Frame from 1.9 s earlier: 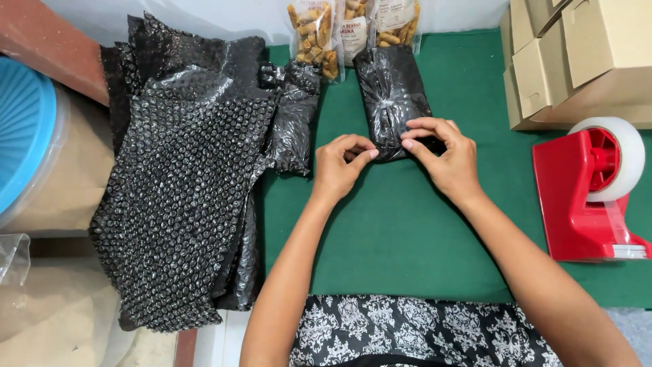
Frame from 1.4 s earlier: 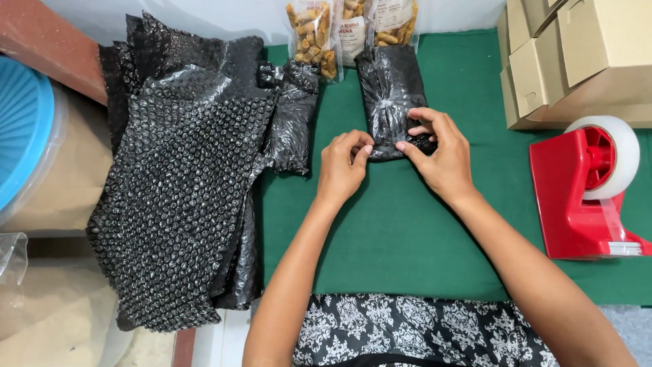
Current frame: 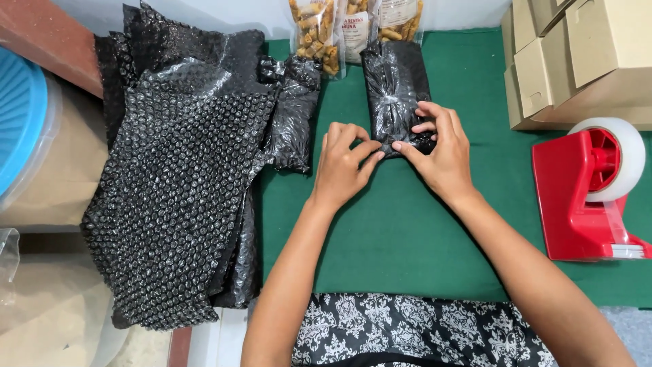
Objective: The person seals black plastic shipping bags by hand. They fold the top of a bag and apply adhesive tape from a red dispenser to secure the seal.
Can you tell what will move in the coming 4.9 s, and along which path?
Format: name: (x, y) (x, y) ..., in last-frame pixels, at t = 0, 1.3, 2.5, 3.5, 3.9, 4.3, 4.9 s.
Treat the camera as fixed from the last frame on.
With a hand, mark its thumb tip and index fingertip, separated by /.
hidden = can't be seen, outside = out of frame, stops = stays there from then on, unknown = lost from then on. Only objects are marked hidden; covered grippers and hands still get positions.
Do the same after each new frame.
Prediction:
right hand: (394, 145)/(420, 105) (401, 133)/(419, 106) (384, 141)/(386, 135) (410, 128)/(421, 103) (413, 122)/(420, 116) (393, 136)/(398, 132) (381, 142)/(385, 139)

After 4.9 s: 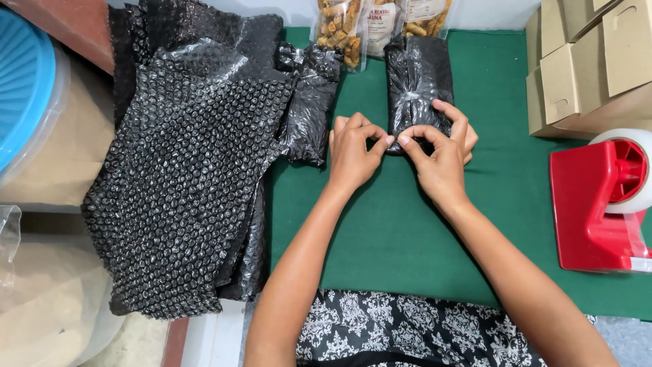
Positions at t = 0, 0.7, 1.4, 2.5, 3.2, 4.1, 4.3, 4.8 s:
black plastic-wrapped package: (420, 95) (420, 94) (419, 95) (421, 95) (427, 112) stops
left hand: (390, 141)/(384, 144) (389, 141)/(383, 145) (390, 142)/(382, 146) (396, 141)/(396, 132) (383, 132)/(386, 112) (417, 167)/(430, 157) (414, 165)/(430, 159) (421, 162)/(429, 161)
right hand: (401, 140)/(405, 137) (398, 141)/(405, 138) (396, 143)/(408, 133) (409, 142)/(431, 113) (449, 152)/(446, 109) (462, 140)/(456, 132) (454, 159)/(449, 155) (453, 167)/(450, 159)

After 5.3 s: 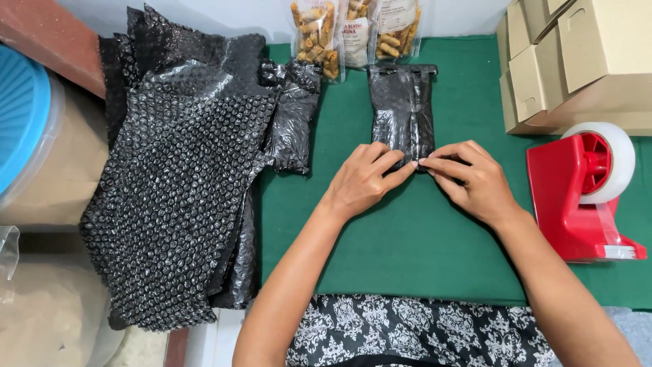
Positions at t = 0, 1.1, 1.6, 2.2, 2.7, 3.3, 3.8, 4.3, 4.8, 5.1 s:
left hand: (402, 168)/(408, 167) (403, 167)/(411, 158) (405, 164)/(385, 174) (399, 161)/(373, 178) (400, 158)/(370, 168) (403, 163)/(401, 161) (400, 163)/(396, 164) (406, 171)/(404, 173) (403, 176)/(417, 170) (404, 180)/(419, 171)
right hand: (431, 167)/(424, 164) (431, 167)/(428, 156) (444, 163)/(452, 184) (444, 158)/(461, 184) (428, 170)/(459, 177) (424, 169)/(434, 165) (432, 161)/(440, 152) (427, 169)/(422, 162) (432, 170)/(424, 168) (433, 168)/(430, 164)

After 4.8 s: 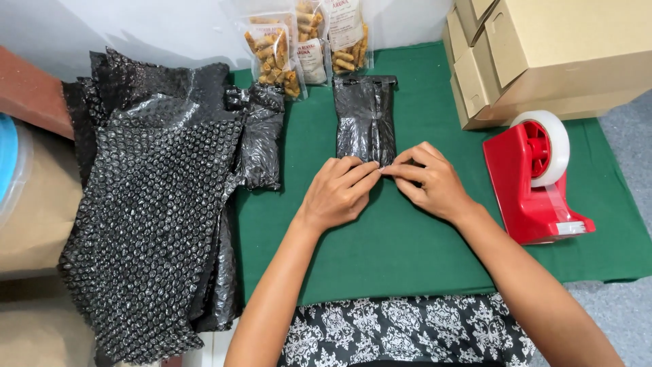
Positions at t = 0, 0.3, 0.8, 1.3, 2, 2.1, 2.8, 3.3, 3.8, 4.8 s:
left hand: (367, 181)/(379, 174) (369, 185)/(381, 174) (377, 206)/(386, 190) (359, 183)/(370, 170) (365, 148)/(337, 124) (362, 152)/(341, 119) (362, 163)/(367, 161) (364, 168)/(370, 174) (374, 175)/(374, 180) (370, 153)/(341, 126)
right hand: (395, 172)/(386, 171) (396, 170)/(391, 167) (412, 198)/(405, 192) (406, 176)/(388, 164) (402, 170)/(397, 154) (400, 172)/(402, 155) (381, 163)/(378, 163) (383, 163)/(381, 163) (384, 168)/(381, 173) (396, 183)/(394, 153)

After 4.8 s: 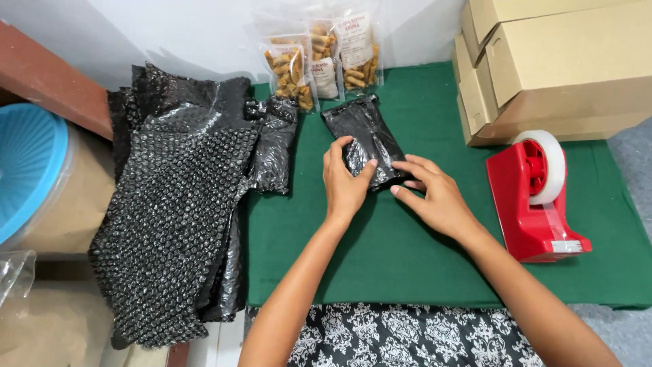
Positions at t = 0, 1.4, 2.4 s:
black plastic-wrapped package: (366, 142) (288, 146) (296, 148)
left hand: (372, 164)/(347, 137) (301, 172)/(279, 150) (424, 186)/(423, 169)
right hand: (396, 192)/(395, 165) (328, 215)/(317, 194) (453, 194)/(453, 192)

